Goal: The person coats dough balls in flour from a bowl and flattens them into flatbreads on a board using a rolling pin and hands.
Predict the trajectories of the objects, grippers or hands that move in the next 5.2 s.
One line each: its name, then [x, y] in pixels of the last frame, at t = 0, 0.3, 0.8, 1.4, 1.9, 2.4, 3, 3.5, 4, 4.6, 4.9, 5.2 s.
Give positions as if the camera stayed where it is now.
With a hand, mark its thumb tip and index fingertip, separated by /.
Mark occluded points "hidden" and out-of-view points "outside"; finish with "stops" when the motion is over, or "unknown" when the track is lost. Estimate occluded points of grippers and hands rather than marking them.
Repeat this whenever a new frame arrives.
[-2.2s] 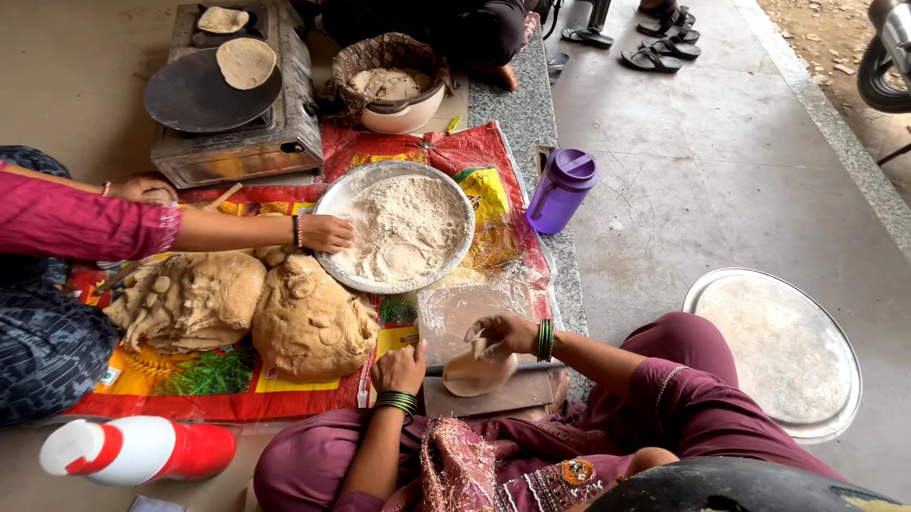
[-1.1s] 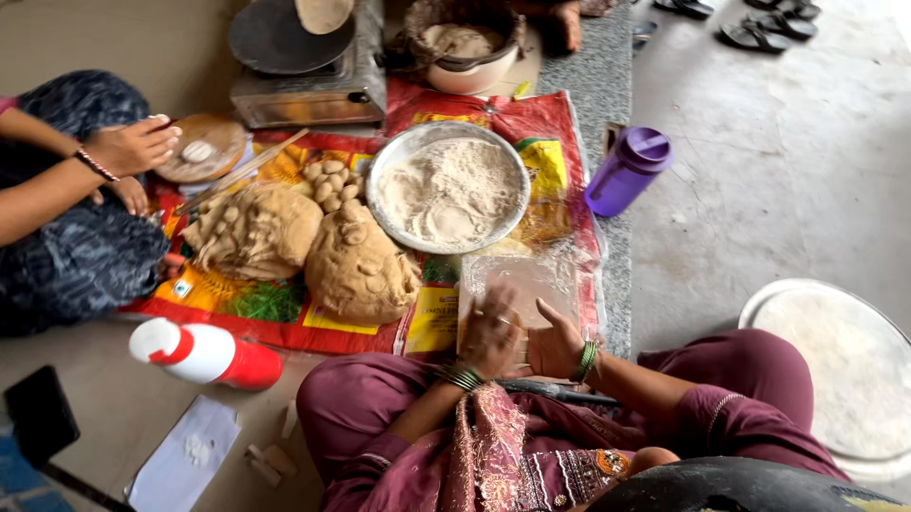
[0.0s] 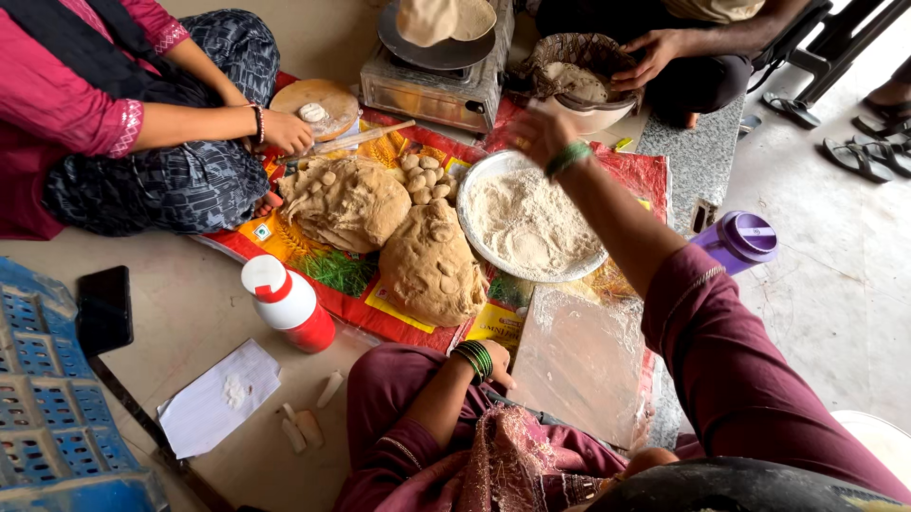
dark rolling pin: [548, 421] [548, 421] [548, 421] [548, 421] [548, 421] [548, 421] [543, 403] [554, 356] [544, 377] [549, 375] stops
piece of wheat dough: hidden hidden hidden [437, 198] hidden hidden hidden hidden hidden [539, 270] stops
left hand: [510, 388]/[494, 377] [514, 395]/[495, 383] [521, 394]/[498, 392] [525, 391]/[501, 390] [519, 393]/[501, 389] [500, 399]/[496, 388] [519, 360]/[489, 358] [509, 338]/[489, 345] [501, 332]/[480, 346] [509, 324]/[490, 334] stops
right hand: [532, 101]/[523, 108] [516, 260]/[512, 250] [525, 283]/[518, 269] [448, 195]/[426, 183] [536, 224]/[521, 231] [560, 376]/[562, 328] [556, 375]/[569, 328] [609, 346]/[608, 335] [581, 272]/[579, 262] [553, 284]/[565, 280] [537, 271]/[544, 242] [545, 267]/[548, 251]

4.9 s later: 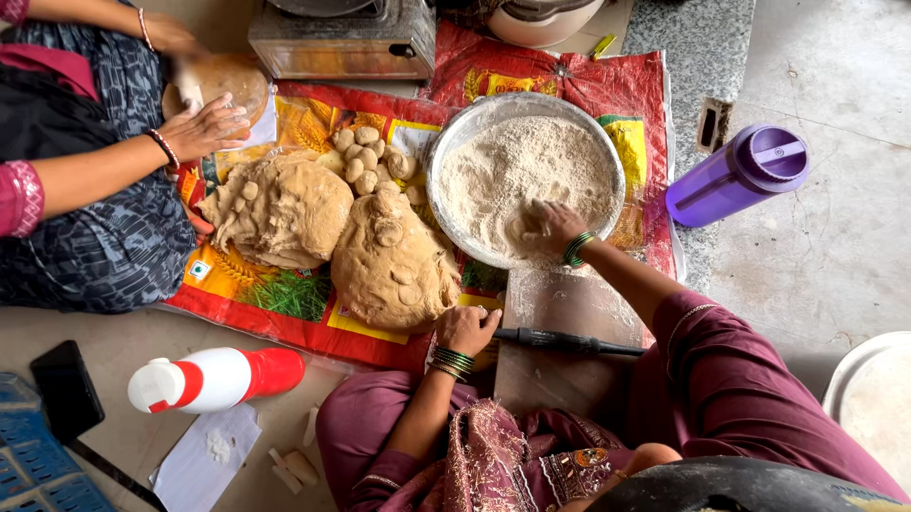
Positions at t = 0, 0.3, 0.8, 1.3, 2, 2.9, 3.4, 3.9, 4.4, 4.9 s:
dark rolling pin: [555, 340] [559, 343] [558, 340] [563, 354] [556, 373] [578, 369] [576, 371] [575, 359] [567, 368] [569, 398]
piece of wheat dough: [524, 228] [530, 226] [532, 231] [558, 220] [569, 350] [589, 349] [589, 349] [589, 349] [589, 349] [566, 354]
left hand: [498, 311]/[483, 322] [499, 312]/[482, 324] [499, 310]/[482, 322] [503, 316]/[483, 328] [500, 334]/[479, 341] [510, 331]/[514, 296] [517, 353]/[527, 321] [526, 330]/[524, 297] [522, 346]/[514, 310] [515, 365]/[492, 368]
right hand: [527, 232]/[531, 196] [535, 227]/[536, 207] [537, 234]/[538, 213] [551, 224]/[545, 215] [565, 355]/[558, 330] [620, 363]/[636, 323] [622, 359]/[634, 318] [615, 355]/[628, 314] [606, 363]/[617, 324] [572, 338]/[570, 319]

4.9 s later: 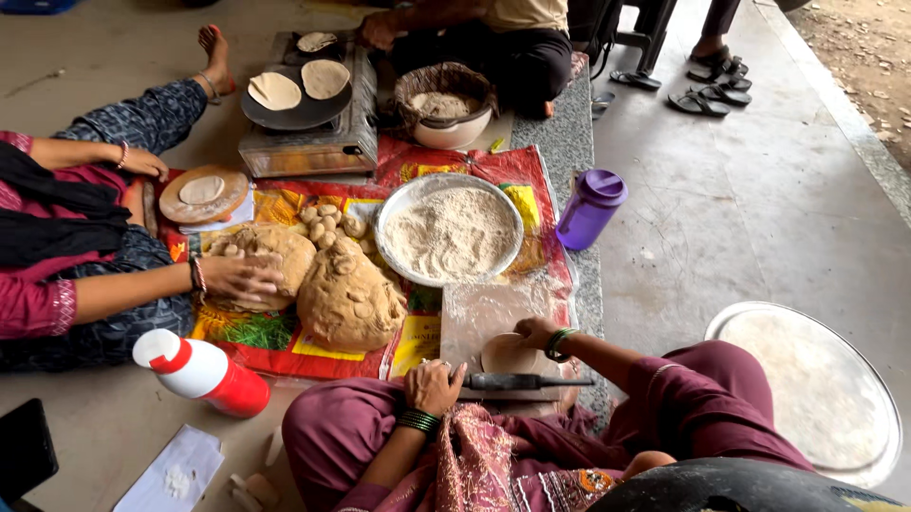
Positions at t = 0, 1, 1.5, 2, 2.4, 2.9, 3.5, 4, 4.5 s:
dark rolling pin: [510, 381] [492, 338] [499, 352] [502, 372] [493, 348] [501, 310] [513, 331] [501, 310] [506, 369]
piece of wheat dough: [507, 354] [458, 250] [465, 253] [495, 320] [505, 322] stops
left hand: [465, 367]/[447, 378] [435, 332]/[427, 346] [444, 335]/[435, 348] [450, 347]/[440, 355] [448, 344]/[435, 358] [456, 289]/[452, 257] [470, 326]/[468, 294] [463, 284]/[459, 261] [472, 373]/[460, 350]
right hand: [512, 345]/[510, 332] [469, 237]/[469, 232] [479, 271]/[473, 271] [502, 355]/[498, 343] [534, 337]/[531, 335] [534, 274]/[541, 250] [544, 303]/[545, 273] [531, 281]/[535, 255] [542, 352]/[545, 323]

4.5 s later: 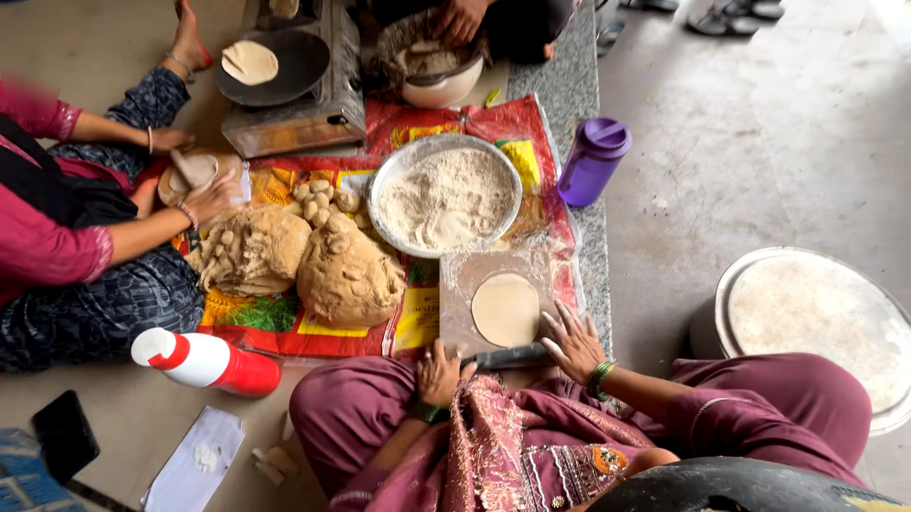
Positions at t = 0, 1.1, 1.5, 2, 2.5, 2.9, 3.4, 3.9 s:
dark rolling pin: [508, 357] [505, 348] [503, 291] [498, 325] [516, 365] [517, 372] [495, 338] [479, 294]
piece of wheat dough: [505, 309] [505, 309] [505, 309] [505, 309] [492, 309] [494, 324] stops
left hand: [473, 364]/[461, 340] [458, 341]/[446, 369] [463, 272]/[451, 246] [457, 321]/[443, 316] [465, 343]/[449, 361] [469, 348]/[453, 369] [444, 334]/[433, 355] [433, 262]/[424, 265]
right hand: [544, 339]/[547, 308] [535, 331]/[527, 328] [537, 279]/[539, 250] [535, 331]/[538, 296] [492, 289]/[501, 263] [488, 292]/[488, 284] [540, 334]/[537, 325] [515, 274]/[522, 245]

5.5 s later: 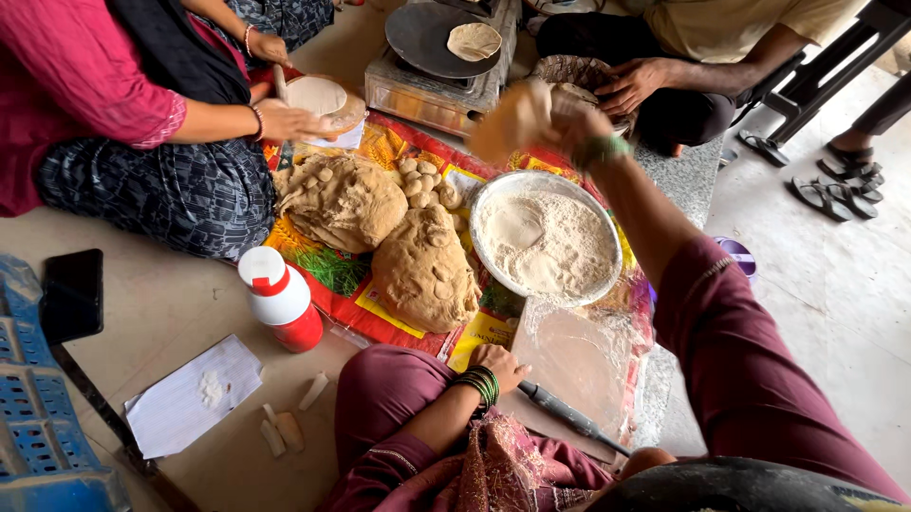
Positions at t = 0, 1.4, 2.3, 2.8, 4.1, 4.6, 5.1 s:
dark rolling pin: [559, 410] [578, 408] [578, 408] [578, 408] [568, 411] [578, 409] [569, 412]
piece of wheat dough: [508, 122] [434, 58] stops
left hand: [531, 368]/[506, 370] [478, 253]/[481, 228] [478, 230]/[473, 228] [507, 239]/[505, 225] [530, 360]/[508, 368] [533, 368]/[512, 373] [522, 370]/[500, 375]
right hand: [562, 99]/[546, 95] [579, 352]/[576, 321] [586, 349]/[582, 317] [580, 349]/[579, 318] [568, 383]/[570, 343] [589, 346]/[571, 319] [570, 361]/[565, 346]

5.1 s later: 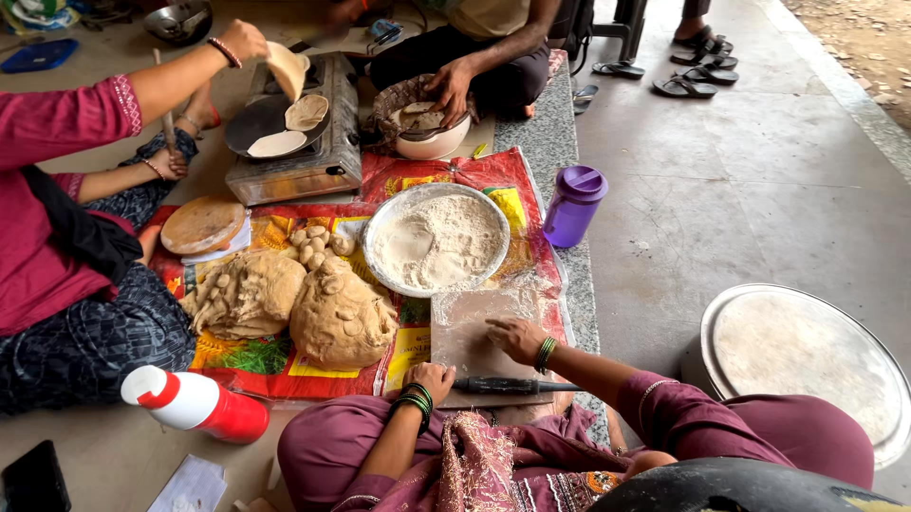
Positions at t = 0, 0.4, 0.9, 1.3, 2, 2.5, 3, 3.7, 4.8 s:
dark rolling pin: [501, 385] [507, 389] [486, 365] [482, 362] [482, 356] [479, 355] [484, 357] [491, 371] [492, 324]
piece of wheat dough: hidden hidden [514, 281] [494, 261] [458, 256] [454, 266] [462, 260] [496, 340] [503, 338]
left hand: [453, 367]/[440, 381] [458, 365]/[443, 377] [433, 353]/[423, 370] [425, 335]/[419, 354] [418, 328]/[413, 345] [416, 330]/[412, 344] [422, 332]/[418, 347] [442, 358]/[431, 370] [446, 316]/[437, 289]
right hand: [488, 340]/[481, 330] [494, 369]/[480, 330] [510, 284]/[504, 274] [502, 267]/[498, 258] [455, 265]/[451, 241] [454, 274]/[452, 252] [457, 269]/[461, 258] [488, 354]/[488, 330] [526, 300]/[531, 272]

